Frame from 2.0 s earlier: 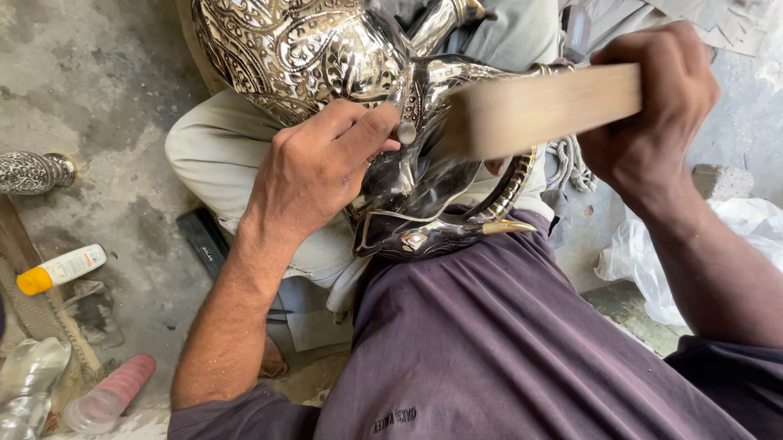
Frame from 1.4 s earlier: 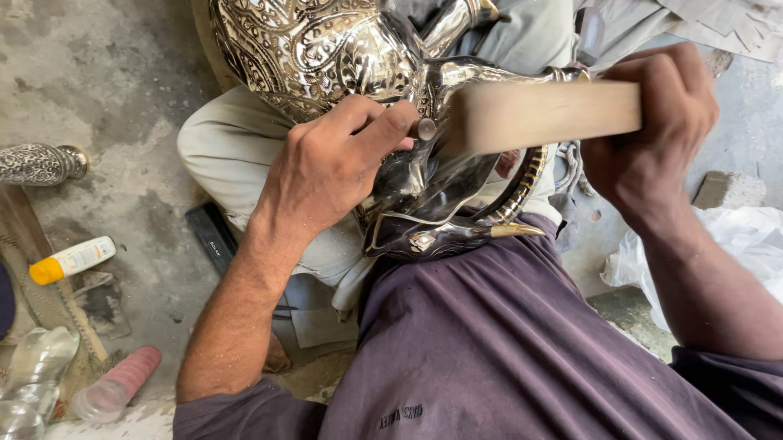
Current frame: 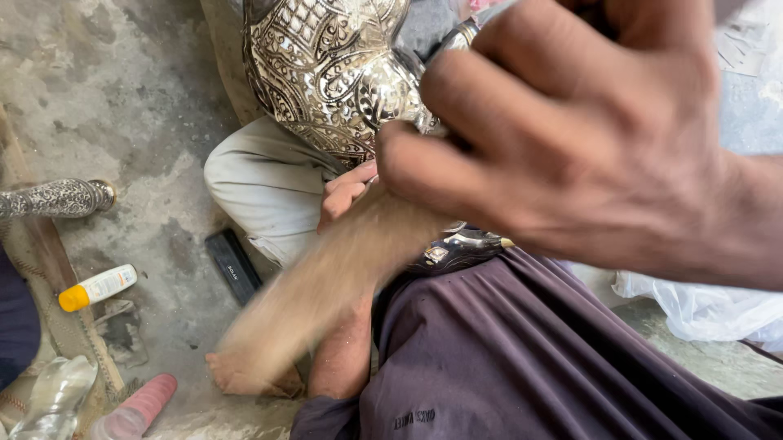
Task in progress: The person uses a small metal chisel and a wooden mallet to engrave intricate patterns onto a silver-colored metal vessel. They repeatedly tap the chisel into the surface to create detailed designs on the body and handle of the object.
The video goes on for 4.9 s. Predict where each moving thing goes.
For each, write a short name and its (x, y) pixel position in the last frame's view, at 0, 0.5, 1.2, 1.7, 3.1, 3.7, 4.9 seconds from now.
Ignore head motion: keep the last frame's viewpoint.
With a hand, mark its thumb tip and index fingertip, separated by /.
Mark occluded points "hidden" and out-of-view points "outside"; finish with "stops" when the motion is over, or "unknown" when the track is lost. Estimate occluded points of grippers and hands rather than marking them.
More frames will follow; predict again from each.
wooden mallet stick: (361, 251) (363, 219) (346, 245) (356, 229) (470, 67) (506, 100) (549, 101)
left hand: (403, 188)/(386, 162) (405, 187)/(390, 162) (407, 186)/(396, 162) (403, 189)/(393, 165) (388, 170)/(376, 156) (384, 181)/(383, 170) (399, 167)/(410, 143)
right hand: (426, 144)/(443, 115) (429, 164)/(412, 151) (398, 156)/(392, 133) (373, 168)/(423, 141) (542, 81)/(535, 57) (548, 86)/(549, 52) (586, 85)/(585, 71)

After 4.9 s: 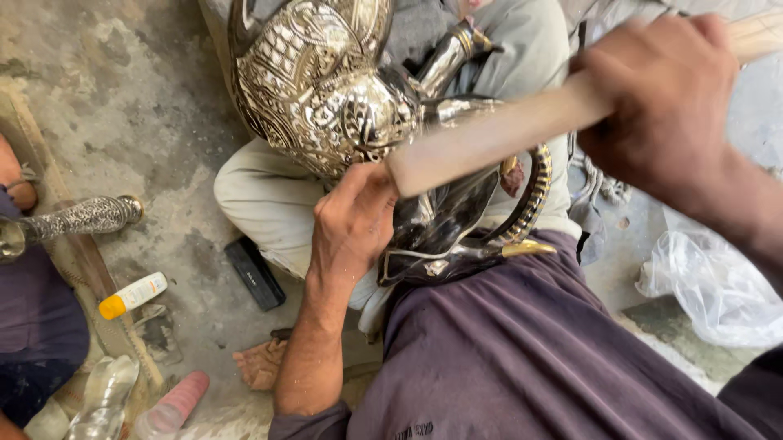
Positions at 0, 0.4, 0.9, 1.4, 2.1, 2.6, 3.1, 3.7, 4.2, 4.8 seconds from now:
wooden mallet stick: (551, 114) (554, 106) (571, 170) (550, 174) (540, 171) (545, 169) (572, 111) (425, 126) (447, 163) (462, 113)
small metal chisel: hidden (430, 174) (442, 170) (444, 173) (445, 175) (450, 180) (346, 209) (372, 220) (367, 221) (361, 223)
left hand: (396, 184)/(404, 163) (415, 186)/(421, 158) (404, 185)/(433, 159) (406, 183)/(435, 160) (407, 183)/(435, 164) (405, 189)/(433, 169) (376, 200)/(357, 192) (398, 210)/(377, 207) (391, 209)/(366, 200) (386, 215)/(362, 207)
right hand: (590, 96)/(588, 83) (585, 88)/(579, 80) (588, 167)/(594, 157) (588, 186)/(586, 172) (579, 188)/(575, 166) (581, 187)/(583, 163) (589, 141)/(608, 114) (516, 118)/(465, 67) (519, 122)/(483, 89) (532, 92)/(487, 65)

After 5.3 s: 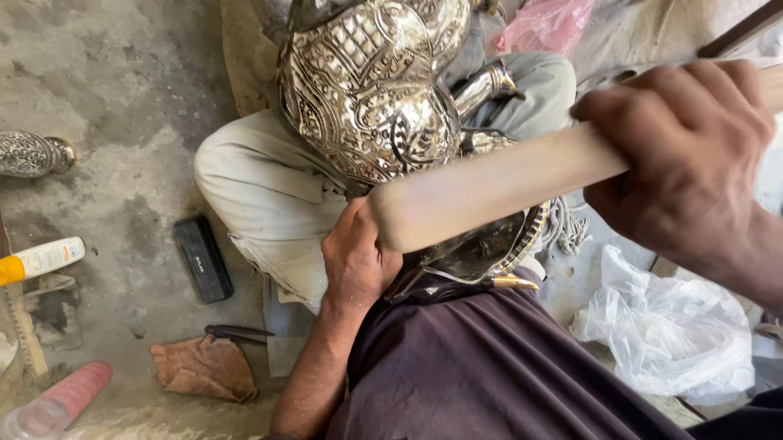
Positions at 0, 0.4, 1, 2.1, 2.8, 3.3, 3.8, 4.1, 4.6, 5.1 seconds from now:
wooden mallet stick: (532, 171) (542, 126) (659, 69) (580, 124) (513, 148) (552, 191) (613, 147) (552, 207) (448, 262) (460, 276)
small metal chisel: (391, 220) (398, 217) (398, 212) (404, 198) (397, 216) (385, 224) (372, 233) hidden hidden hidden
left hand: (396, 214)/(384, 191) (421, 210)/(403, 199) (418, 214)/(400, 205) (424, 209)/(409, 197) (422, 215)/(407, 206) (418, 213)/(403, 196) (409, 214)/(384, 213) (408, 219)/(384, 219) (415, 221)/(395, 217) (413, 221)/(395, 214)
right hand: (580, 134)/(577, 113) (582, 113)/(579, 99) (573, 144)/(582, 125) (582, 136)/(597, 110) (582, 161)/(602, 117) (591, 167)/(613, 154) (610, 202)/(645, 195) (591, 170)/(611, 153) (467, 213)/(518, 182) (500, 219)/(533, 197)

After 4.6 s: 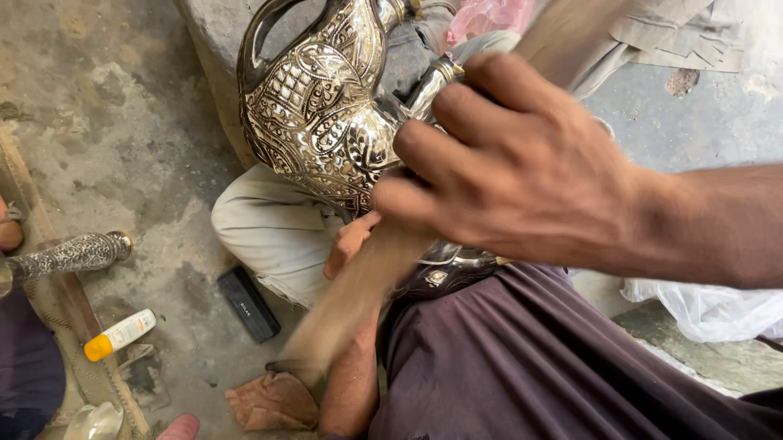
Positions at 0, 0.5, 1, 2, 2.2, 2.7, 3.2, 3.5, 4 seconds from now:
wooden mallet stick: (385, 257) (379, 267) (371, 241) (384, 272) (382, 243) (475, 92) (633, 8) outside outside
small metal chisel: hidden hidden hidden hidden hidden (315, 249) (292, 159) (374, 70) (376, 65)
engraved silver elephant-shaped vessel: (361, 141) (361, 141) (361, 141) (361, 141) (361, 141) (361, 141) (398, 151) (411, 154) (415, 154)
left hand: (400, 223)/(380, 224) (399, 223)/(381, 221) (396, 226)/(382, 221) (399, 233)/(390, 222) (396, 234)/(390, 222) (334, 242)/(308, 238) (333, 153)/(308, 139) (395, 90)/(367, 45) (391, 96)/(369, 52)
right hand: (397, 209)/(425, 170) (408, 208)/(423, 183) (396, 181)/(458, 145) (422, 208)/(428, 185) (398, 175)/(459, 142) (559, 73)/(602, 14) (587, 125)/(606, 107) (565, 92)/(589, 52) (534, 46)/outside

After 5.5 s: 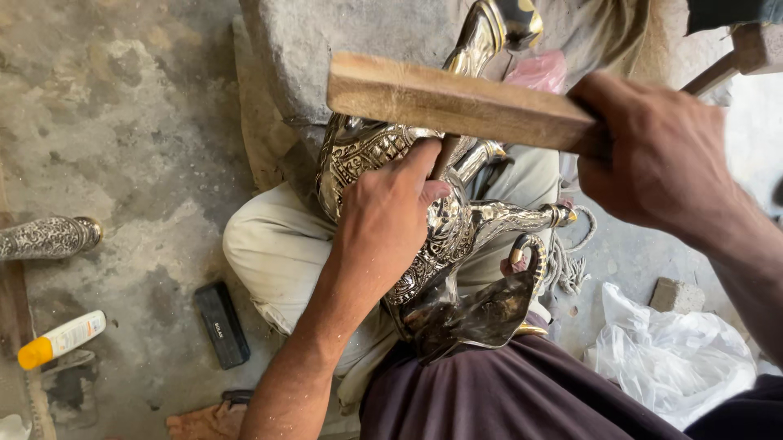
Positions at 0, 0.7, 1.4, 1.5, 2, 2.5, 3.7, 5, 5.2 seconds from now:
wooden mallet stick: (483, 108) (545, 61) (484, 97) (511, 59) (459, 87) (455, 106) (368, 109) (438, 142) (433, 146)
small metal chisel: (444, 156) (438, 157) (429, 158) (434, 157) (426, 163) (426, 168) (407, 183) (414, 188) (418, 189)
left hand: (450, 177)/(442, 148) (448, 182)/(432, 154) (445, 183)/(426, 160) (445, 184)/(428, 160) (443, 184)/(427, 162) (447, 188)/(426, 162) (436, 198)/(420, 194) (439, 195)/(414, 175) (441, 194)/(423, 187)
right hand: (594, 139)/(588, 112) (579, 137)/(581, 101) (590, 120)/(590, 95) (594, 119)/(588, 94) (582, 128)/(582, 97) (600, 135)/(594, 112) (589, 140)/(573, 108) (569, 143)/(573, 116) (572, 154)/(563, 115)

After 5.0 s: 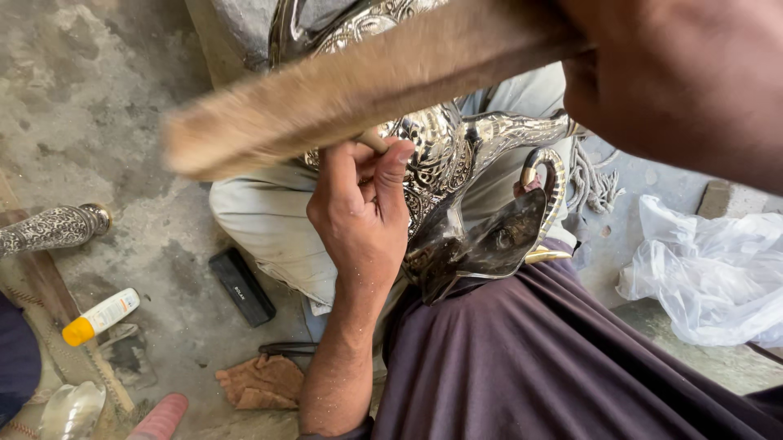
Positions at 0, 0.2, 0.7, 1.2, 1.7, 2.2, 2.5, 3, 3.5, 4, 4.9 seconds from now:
wooden mallet stick: (398, 79) (393, 86) (314, 102) (359, 136) (412, 138) (356, 77) (441, 96) (421, 96) (387, 98) (416, 125) (378, 160)
small metal chisel: (373, 142) (378, 143) (369, 156) hidden hidden hidden (414, 141) (410, 141) hidden hidden hidden
left hand: (402, 146)/(373, 127) (405, 145)/(385, 139) (405, 156)/(386, 150) (402, 161)/(382, 154) (400, 175)/(385, 190) (417, 153)/(401, 140) (436, 145)/(418, 129) (431, 152)/(418, 131) (424, 156)/(412, 133) (410, 160)/(398, 144) (382, 171)/(374, 155)
right hand: (561, 50)/(563, 10) (566, 64)/(551, 12) (537, 64)/(502, 11) (549, 75)/(517, 38) (546, 87)/(547, 55) (573, 141)/(596, 77) (570, 158)/(604, 93) (575, 161)/(592, 87) (560, 159)/(580, 84) (561, 160)/(568, 98) (554, 133)/(568, 80)

